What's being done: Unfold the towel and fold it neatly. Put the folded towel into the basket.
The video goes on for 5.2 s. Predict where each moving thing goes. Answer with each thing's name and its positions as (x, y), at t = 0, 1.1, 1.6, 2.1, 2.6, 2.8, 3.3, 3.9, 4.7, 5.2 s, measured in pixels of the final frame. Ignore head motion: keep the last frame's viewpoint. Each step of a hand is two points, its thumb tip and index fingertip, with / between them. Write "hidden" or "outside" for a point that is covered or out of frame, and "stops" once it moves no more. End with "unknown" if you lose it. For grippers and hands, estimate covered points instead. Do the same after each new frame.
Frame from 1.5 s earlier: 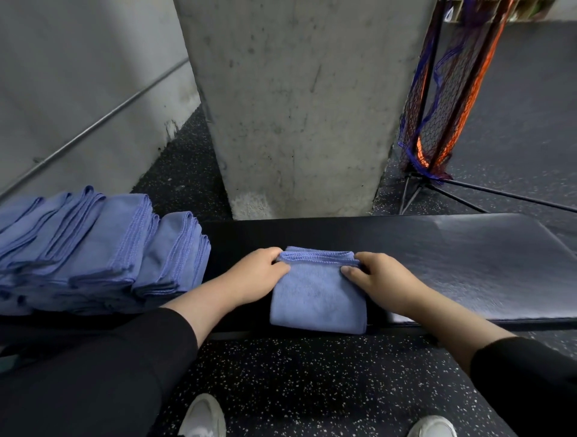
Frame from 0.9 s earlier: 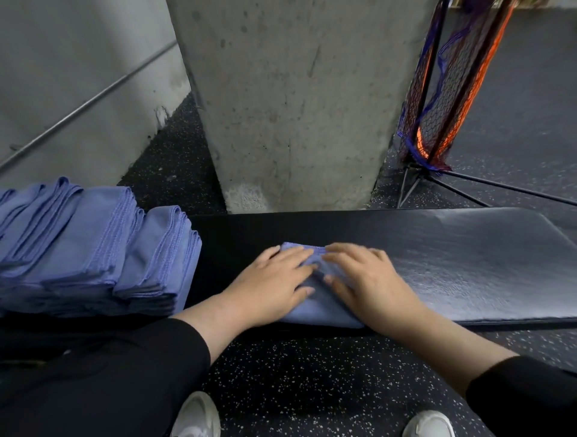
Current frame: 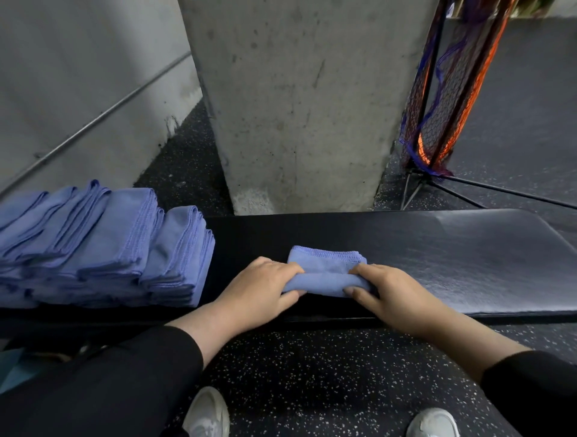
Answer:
blue towel: (325, 273) (329, 251) (295, 226) (229, 210) (165, 209) (175, 208) (120, 204) stops
teal plastic basket: (23, 369) (23, 369) (23, 369) (23, 369) (23, 369) (23, 369) (23, 369) (23, 369) outside outside
left hand: (303, 288)/(301, 282) (318, 264)/(309, 237) (265, 241)/(262, 230) (159, 234)/(154, 210) (67, 217)/(48, 192) (76, 221)/(81, 199) (29, 190)/(46, 175) outside outside outside
right hand: (350, 288)/(357, 288) (342, 242)/(344, 232) (296, 200)/(290, 193) (192, 173)/(200, 177) (107, 170)/(129, 179) (111, 170)/(139, 157) (75, 134)/(91, 129) outside outside outside

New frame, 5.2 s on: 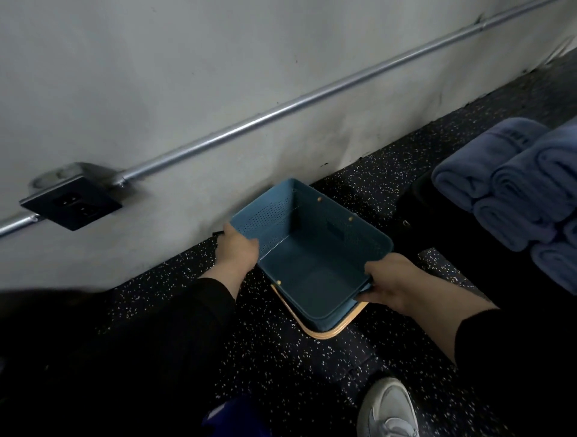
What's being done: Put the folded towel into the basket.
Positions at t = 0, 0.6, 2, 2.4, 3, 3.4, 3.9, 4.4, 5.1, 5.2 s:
left hand: (252, 240)/(234, 229) (212, 192)/(209, 198) unknown
right hand: (362, 274)/(354, 265) (408, 283)/(388, 271) unknown

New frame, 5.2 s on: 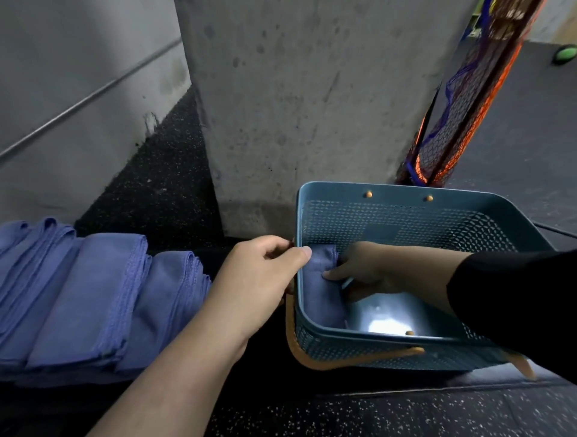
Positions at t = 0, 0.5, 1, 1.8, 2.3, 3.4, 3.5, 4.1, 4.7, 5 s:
blue towel: (323, 286) (323, 286) (322, 286) (328, 293) (349, 278) (343, 283) (339, 276) stops
blue towel: (92, 297) (92, 297) (92, 297) (92, 297) (92, 297) (92, 297) (92, 297) (92, 297) (61, 281) outside
left hand: (314, 245)/(310, 257) (311, 250)/(310, 260) (313, 250)/(311, 262) (314, 248)/(312, 259) (315, 248)/(313, 257) (303, 236)/(303, 247) (265, 211)/(270, 225) (91, 286)/(98, 268) (87, 282)/(64, 231) (50, 236)/outside
right hand: (325, 278)/(332, 281) (320, 280)/(337, 285) (323, 281)/(332, 284) (341, 293)/(306, 263) (352, 276)/(361, 271) (333, 281)/(318, 268) (330, 251)/(333, 250) (148, 263)/(173, 231) (97, 270)/(125, 232) (62, 207)/(125, 194)

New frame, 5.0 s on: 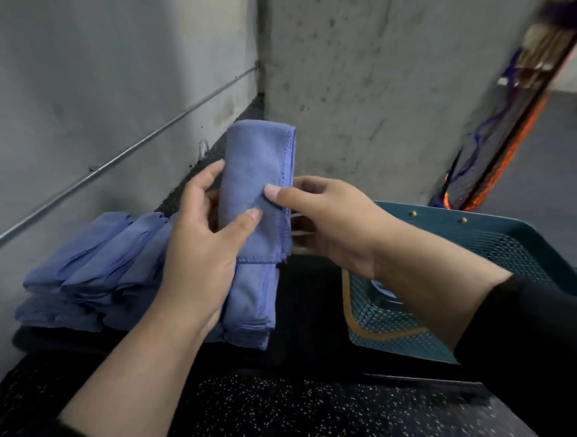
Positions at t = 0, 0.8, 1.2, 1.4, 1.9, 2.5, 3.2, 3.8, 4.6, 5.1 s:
blue towel: (256, 192) (397, 304) (398, 311) (403, 308) (400, 310) (408, 299) stops
blue towel: (252, 296) (252, 296) (252, 296) (252, 296) (252, 296) (252, 296) (252, 289) (250, 269) (422, 210) (392, 282)
left hand: (256, 209)/(227, 164) (371, 242)/(359, 265) (374, 239)/(351, 261) (376, 239)/(359, 263) (377, 238)/(362, 258) (277, 199)/(289, 207) (206, 235)/(213, 235) (232, 230)/(229, 224) (377, 215)/(362, 201) (371, 227)/(351, 210)
right hand: (264, 194)/(271, 194) (397, 313)/(396, 306) (387, 312)/(384, 300) (380, 306)/(377, 301) (376, 307)/(376, 302) (365, 179)/(375, 197) (247, 286)/(255, 246) (247, 242)/(258, 234) (446, 201)/(433, 199) (405, 281)/(419, 290)

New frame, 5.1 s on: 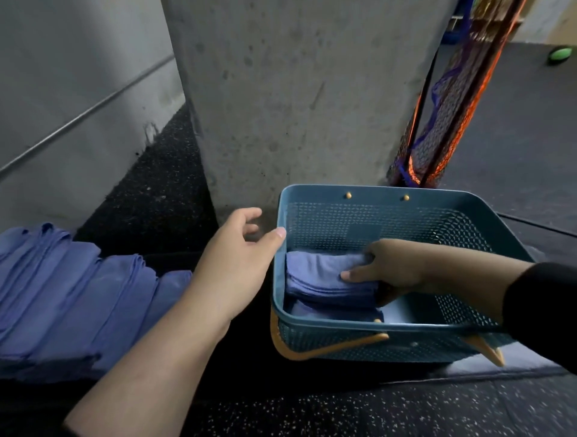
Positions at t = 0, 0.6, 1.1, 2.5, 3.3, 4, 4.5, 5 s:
blue towel: (330, 278) (324, 284) (322, 286) (337, 283) stops
blue towel: (170, 296) (170, 296) (170, 296) (171, 324) (176, 302) (416, 242) (412, 268) (407, 275)
left hand: (281, 223)/(263, 202) (286, 228)/(269, 204) (296, 237)/(279, 214) (91, 314)/(100, 304) (160, 340)/(163, 269) (349, 211)/(328, 180) (296, 239)/(297, 226) (300, 241)/(300, 228)
right hand: (339, 277)/(358, 284) (330, 308)/(298, 278) (332, 320)/(297, 291) (160, 323)/(185, 272) (183, 295)/(225, 219) (400, 243)/(409, 219) (407, 263)/(400, 256) (400, 268)/(400, 260)

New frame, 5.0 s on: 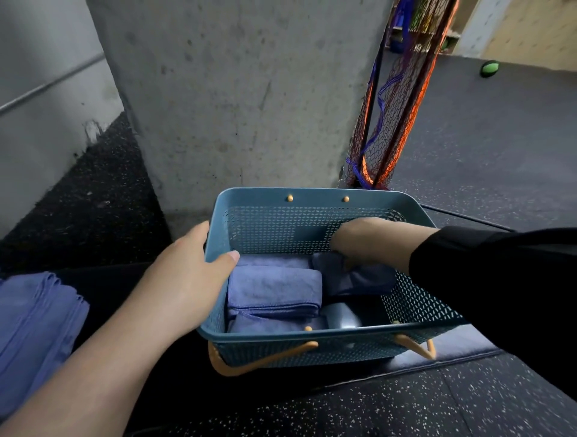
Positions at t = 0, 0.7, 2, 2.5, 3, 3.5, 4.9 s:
blue towel: (353, 274) (347, 268) (349, 261) stops
blue towel: (25, 326) (25, 326) (25, 326) (25, 326) (32, 324) outside (347, 295)
left hand: (234, 248)/(235, 234) (235, 250)/(236, 237) (106, 210)/(118, 203) outside outside outside (347, 285)/(340, 270)
right hand: (345, 268)/(346, 260) (365, 272)/(351, 262) (263, 168)/(281, 196) outside/(12, 291) (0, 327)/(23, 270) outside (419, 228)/(416, 199)

